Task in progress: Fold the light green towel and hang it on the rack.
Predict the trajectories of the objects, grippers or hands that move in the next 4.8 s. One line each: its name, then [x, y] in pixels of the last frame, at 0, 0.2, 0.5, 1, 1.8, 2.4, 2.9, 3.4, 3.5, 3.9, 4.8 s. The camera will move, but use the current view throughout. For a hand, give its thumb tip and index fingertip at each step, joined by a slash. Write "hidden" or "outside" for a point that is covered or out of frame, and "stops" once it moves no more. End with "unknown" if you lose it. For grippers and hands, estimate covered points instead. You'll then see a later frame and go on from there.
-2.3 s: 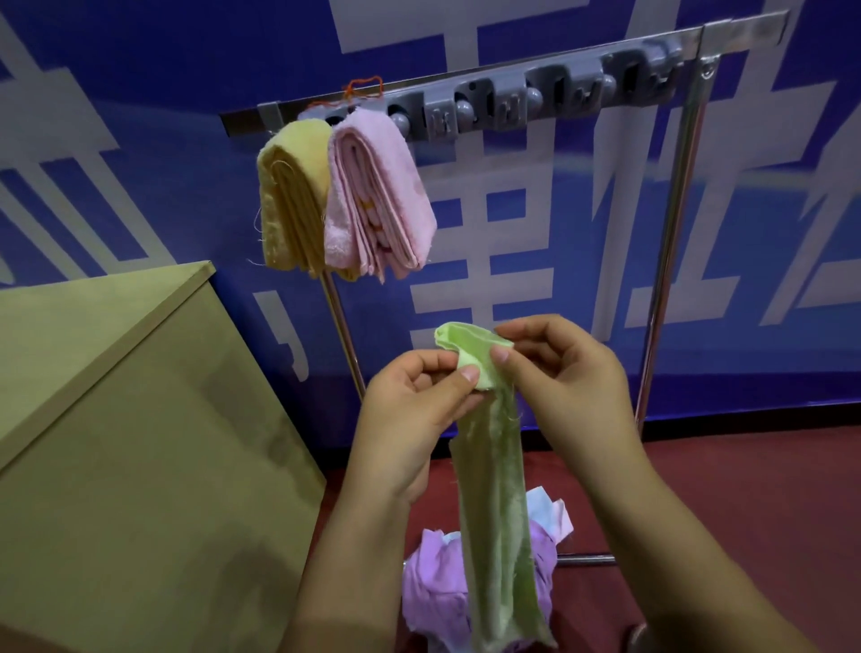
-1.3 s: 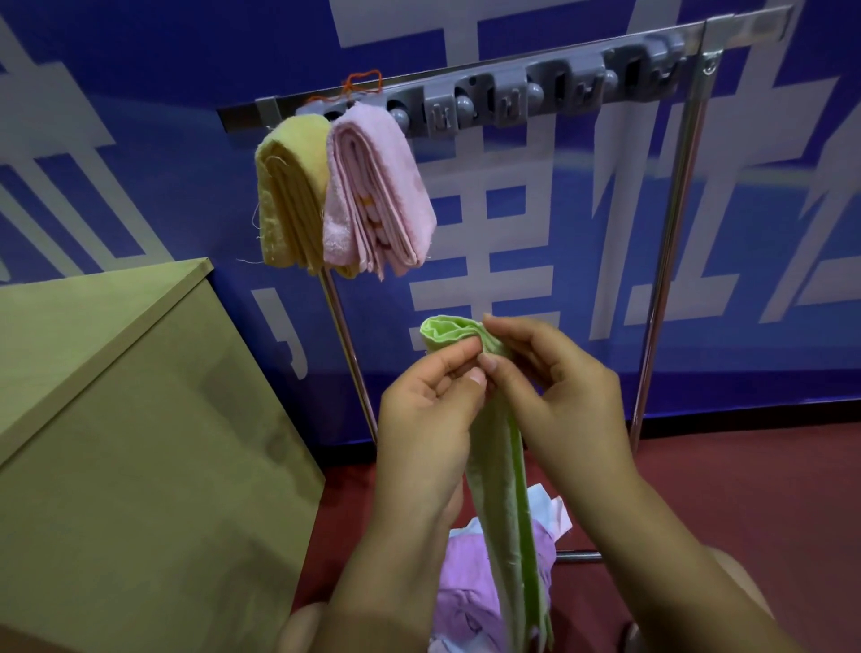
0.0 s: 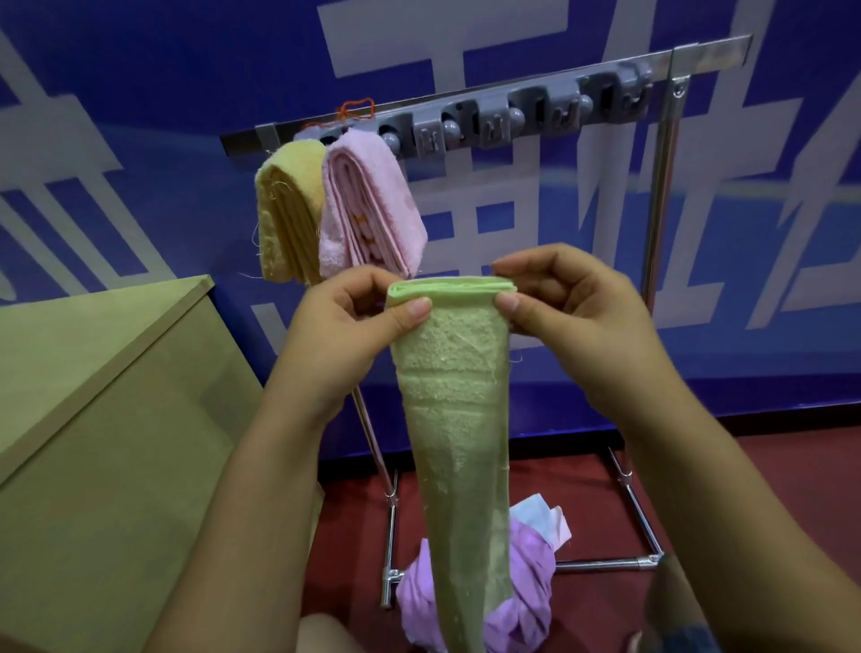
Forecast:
light green towel: [460, 458] [461, 462] [479, 456] [489, 438] [471, 423] [468, 358] [459, 363] [463, 376] [461, 375] [422, 409] [473, 477]
left hand: [430, 308]/[420, 298] [439, 313]/[448, 251] [475, 309]/[477, 277] [478, 264]/[493, 251] [418, 223]/[431, 212] [430, 134]/[435, 129] [403, 120]/[403, 119] [365, 111]/[373, 103] [361, 109]/[365, 98] [336, 147]/[330, 132] [409, 384]/[410, 383]
right hand: [497, 297]/[492, 269] [477, 297]/[470, 263] [469, 306]/[479, 271] [501, 433]/[498, 427] [490, 422]/[504, 416] [495, 423]/[484, 416] [491, 404]/[504, 419] [506, 394]/[516, 406] [501, 394]/[514, 397] [465, 452]/[437, 444] [509, 403]/[485, 377]

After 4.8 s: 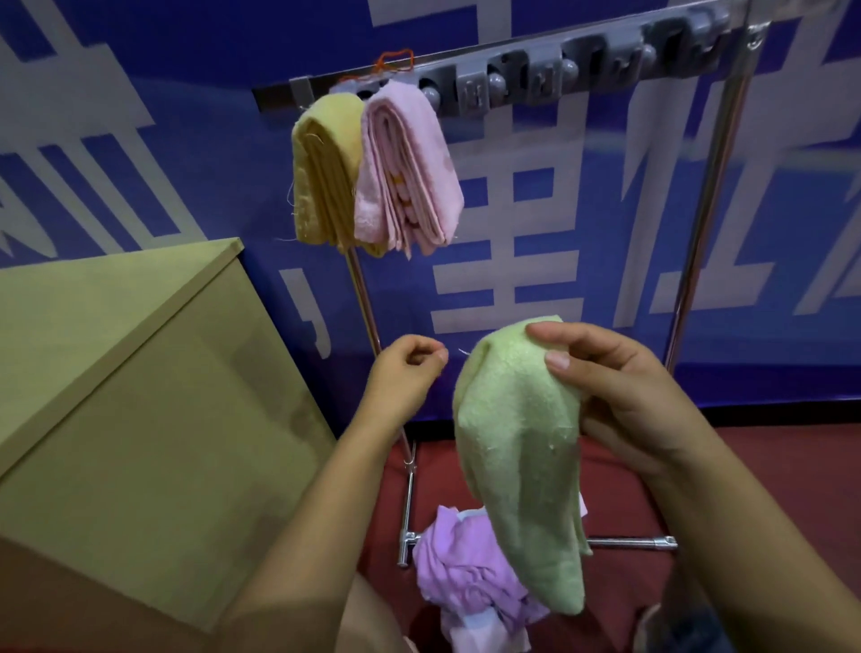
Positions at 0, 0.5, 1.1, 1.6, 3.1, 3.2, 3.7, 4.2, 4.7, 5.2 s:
light green towel: [519, 444] [506, 447] [493, 425] [501, 445] [516, 389] [518, 382] [486, 364] [486, 374] [502, 299] [502, 186]
left hand: [442, 352]/[443, 351] [480, 359]/[473, 343] [464, 344]/[440, 316] [480, 326]/[453, 283] [462, 237]/[440, 183] [465, 235]/[449, 179] [448, 221]/[426, 169] [446, 214]/[433, 188] [547, 292]/[479, 237] [502, 173]/[467, 105]
right hand: [561, 371]/[536, 343] [532, 372]/[526, 354] [518, 357]/[509, 337] [566, 312]/[545, 285] [543, 248]/[520, 198] [548, 249]/[522, 197] [537, 237]/[531, 212] [492, 212]/[455, 180] [502, 163]/[481, 137] outside

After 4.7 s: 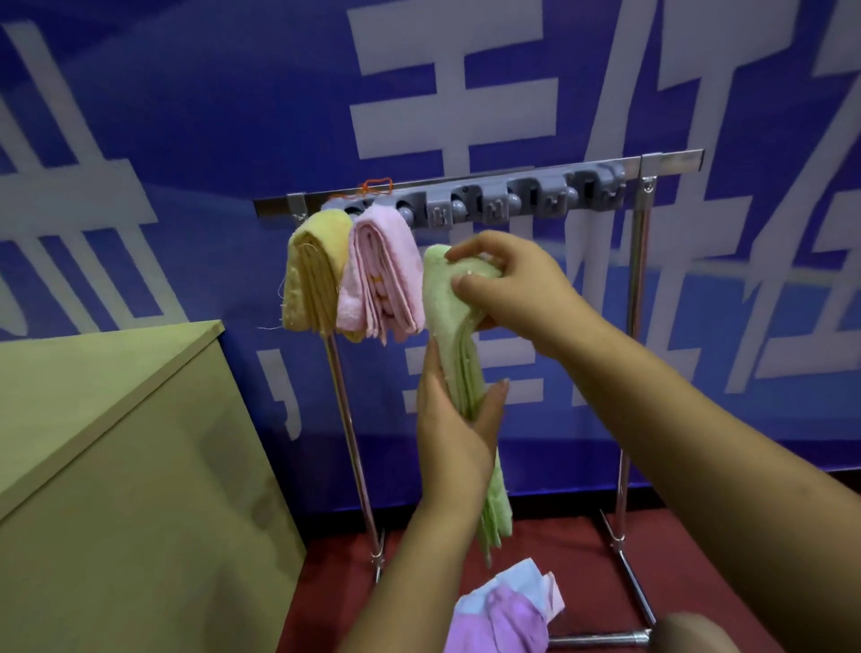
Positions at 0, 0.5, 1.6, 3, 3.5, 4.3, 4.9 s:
light green towel: [464, 384] [462, 292] [441, 246] [429, 280] [439, 264] stops
left hand: [501, 378]/[444, 331] [462, 281]/[434, 231] [438, 200]/[446, 172] [445, 221]/[473, 216] [394, 239]/[437, 255] [432, 297]/[427, 304] [423, 299]/[410, 302]
right hand: [460, 278]/[444, 259] [461, 165]/[457, 146] [486, 113]/[485, 97] [457, 318]/[454, 313] [446, 261]/[459, 240] [441, 253]/[455, 255] [442, 254]/[458, 256]

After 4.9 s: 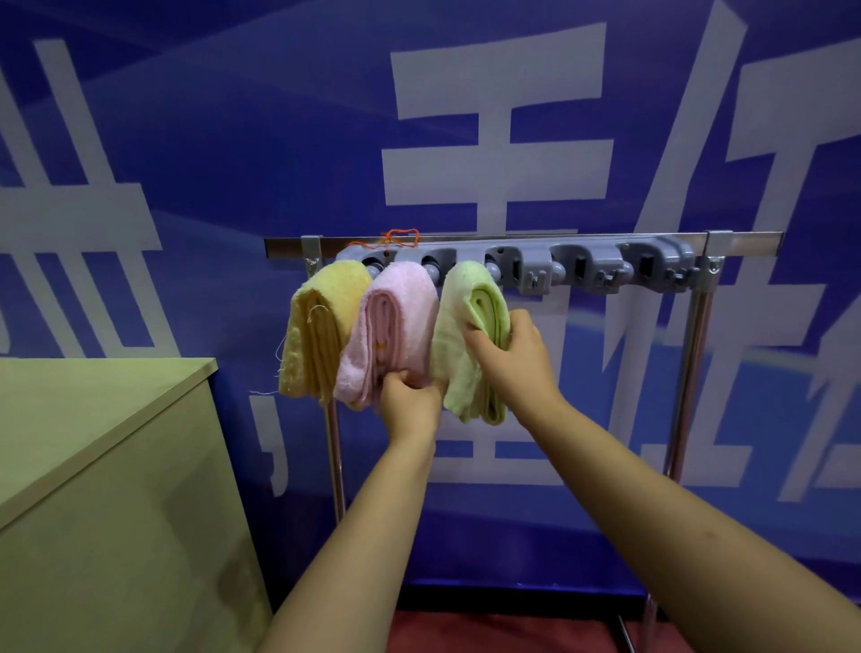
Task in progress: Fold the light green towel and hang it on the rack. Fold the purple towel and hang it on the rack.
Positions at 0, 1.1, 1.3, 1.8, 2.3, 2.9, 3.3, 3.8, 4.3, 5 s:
purple towel: hidden outside outside outside outside outside outside outside outside [515, 641]
left hand: [442, 372]/[426, 375] outside outside outside outside [450, 619]/[478, 631] [492, 506]/[484, 520] [514, 494]/[494, 522] [497, 491]/[496, 507] [435, 632]/[415, 623]
right hand: [471, 328]/[489, 331] outside outside outside outside [498, 625]/[497, 642] [531, 520]/[530, 523] [507, 529]/[511, 536] [503, 523]/[503, 526] [596, 465]/[574, 468]

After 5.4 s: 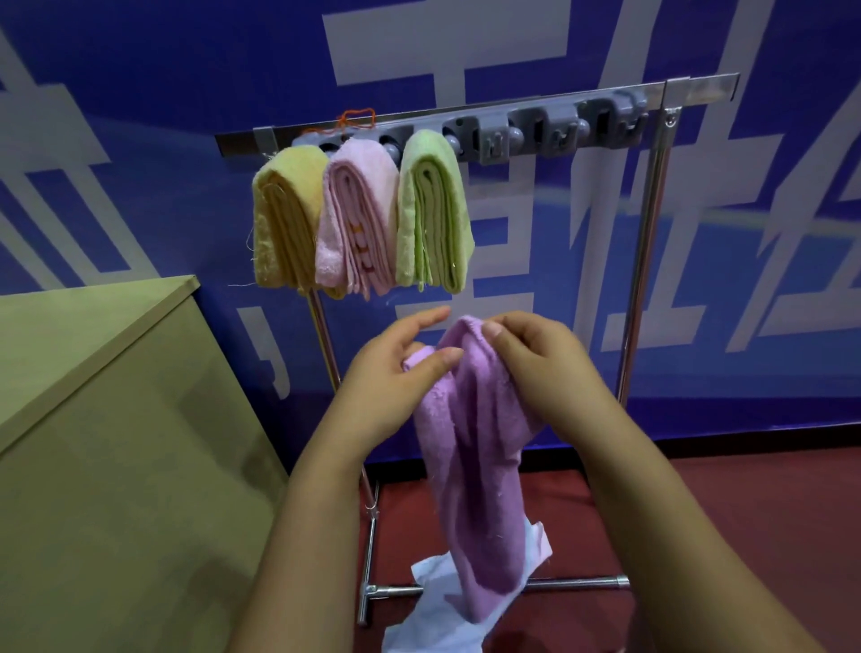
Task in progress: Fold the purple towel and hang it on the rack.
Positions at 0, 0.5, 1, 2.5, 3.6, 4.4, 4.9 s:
purple towel: [476, 458] [440, 476] [463, 482] [467, 503] [458, 470] [469, 488] [466, 484]
left hand: [458, 349]/[458, 314] [418, 321]/[423, 337] [387, 334]/[392, 323] [464, 375]/[447, 362] [364, 322]/[377, 323] [402, 345]/[397, 363] [451, 359]/[459, 360]
right hand: [486, 320]/[473, 342] [458, 380]/[455, 370] [509, 336]/[502, 347] [466, 384]/[451, 362] [544, 315]/[532, 317] [513, 327]/[505, 332] [465, 355]/[458, 346]

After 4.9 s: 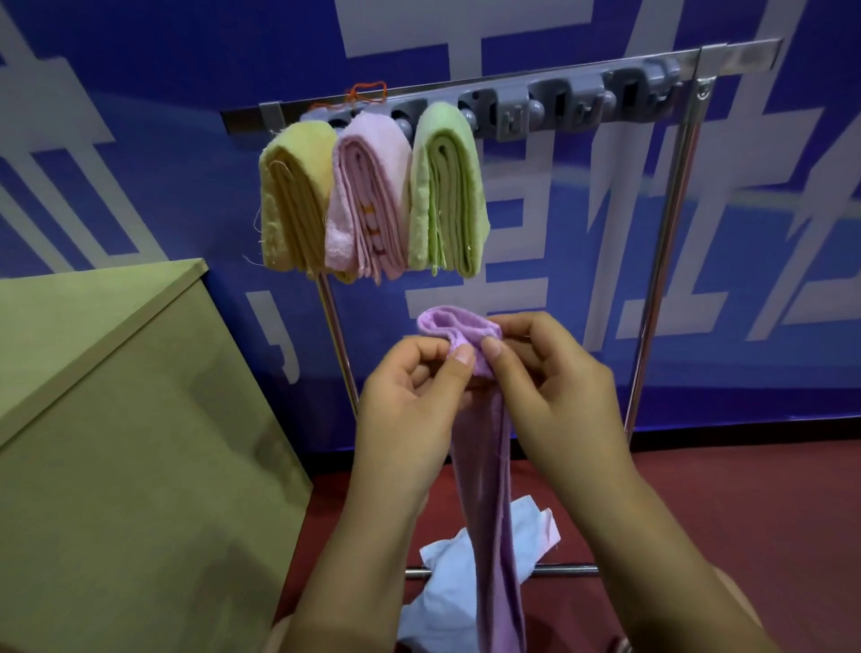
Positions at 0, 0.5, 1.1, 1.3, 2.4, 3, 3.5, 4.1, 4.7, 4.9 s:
purple towel: [484, 478] [477, 478] [473, 467] [479, 473] [470, 461] [484, 421] [469, 401] [441, 399] [451, 372] [448, 361]
left hand: [469, 347]/[478, 348] [463, 357]/[478, 345] [463, 362]/[411, 359] [472, 376]/[442, 321] [498, 301]/[497, 277] [466, 242]/[460, 219] [444, 194]/[436, 168] [445, 186]/[430, 166] [435, 123]/[426, 103] [441, 117]/[428, 97]
right hand: [484, 342]/[478, 333] [469, 359]/[465, 338] [498, 332]/[485, 312] [505, 336]/[483, 311] [514, 276]/[506, 283] [490, 424]/[506, 405] [494, 406]/[485, 423] [457, 408]/[471, 402] [480, 416]/[467, 416] [475, 406]/[484, 422]

